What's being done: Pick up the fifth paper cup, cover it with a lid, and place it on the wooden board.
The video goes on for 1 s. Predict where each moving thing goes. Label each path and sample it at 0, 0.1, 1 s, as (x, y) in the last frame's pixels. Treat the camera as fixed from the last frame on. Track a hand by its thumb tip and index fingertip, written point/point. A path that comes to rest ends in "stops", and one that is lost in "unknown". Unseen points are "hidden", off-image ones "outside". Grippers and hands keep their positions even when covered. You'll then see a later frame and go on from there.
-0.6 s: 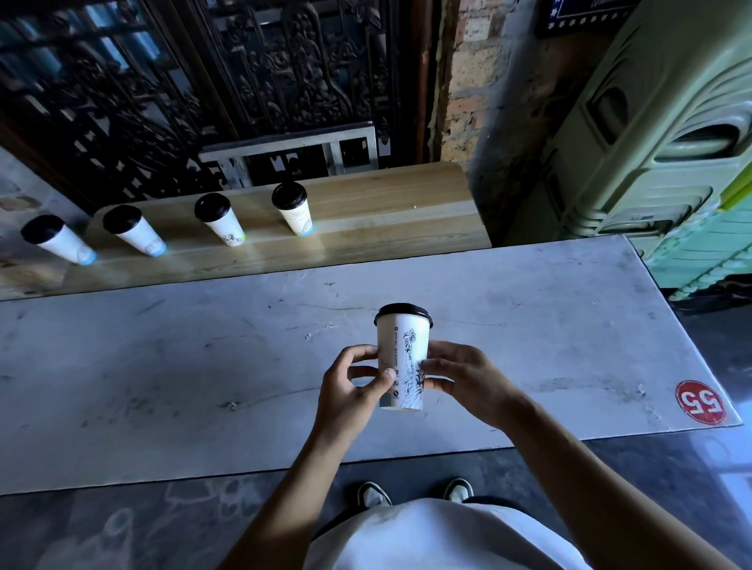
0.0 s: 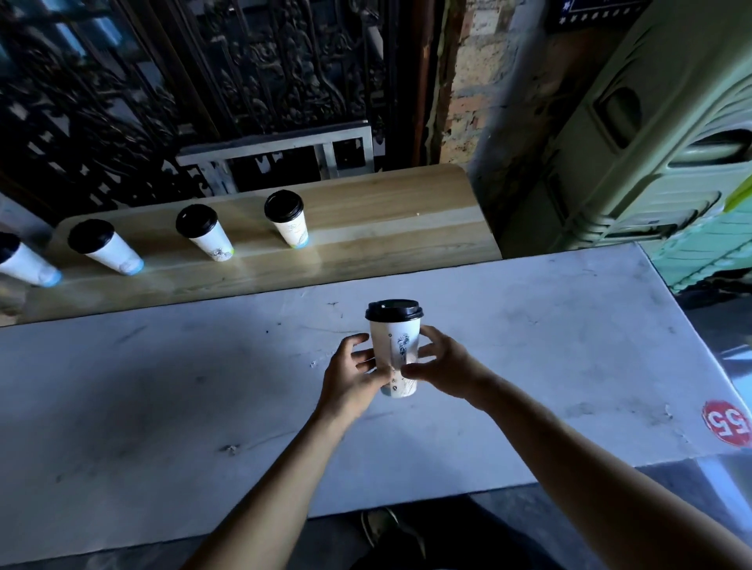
white paper cup with black lid: (395, 347) (395, 309) (380, 205)
left hand: (392, 367)/(373, 337) (391, 338)/(377, 309) (378, 232)/(366, 207)
right hand: (405, 368)/(403, 335) (403, 336)/(403, 313) (387, 226)/(389, 203)

